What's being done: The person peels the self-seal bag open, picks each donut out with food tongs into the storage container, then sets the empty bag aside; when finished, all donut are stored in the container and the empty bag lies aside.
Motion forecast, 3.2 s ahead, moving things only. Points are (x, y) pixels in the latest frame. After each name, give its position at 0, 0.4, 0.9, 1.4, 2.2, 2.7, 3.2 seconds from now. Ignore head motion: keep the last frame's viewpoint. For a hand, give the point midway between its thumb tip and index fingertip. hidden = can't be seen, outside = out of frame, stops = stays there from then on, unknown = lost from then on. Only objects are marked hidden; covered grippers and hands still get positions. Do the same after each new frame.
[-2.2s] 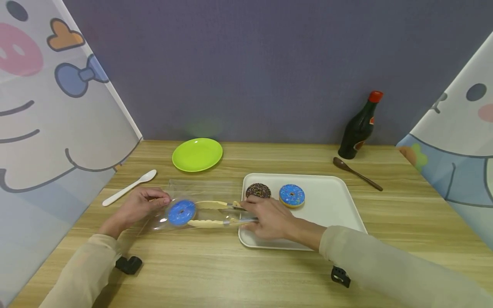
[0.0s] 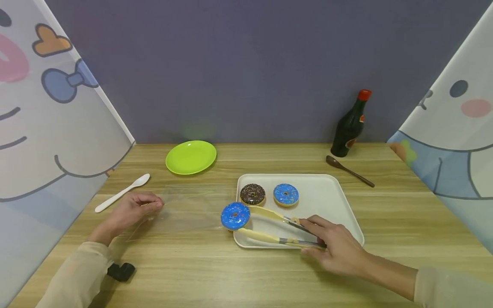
yellow-tipped metal food tongs: (282, 229) (317, 237) (353, 240) (370, 225) (365, 223) (369, 221) (402, 215)
blue frosted donut with sprinkles: (235, 216) (266, 217) (301, 212) (323, 193) stops
right hand: (300, 240) (336, 251) (377, 260) (394, 245) (389, 239) (392, 239) (422, 236)

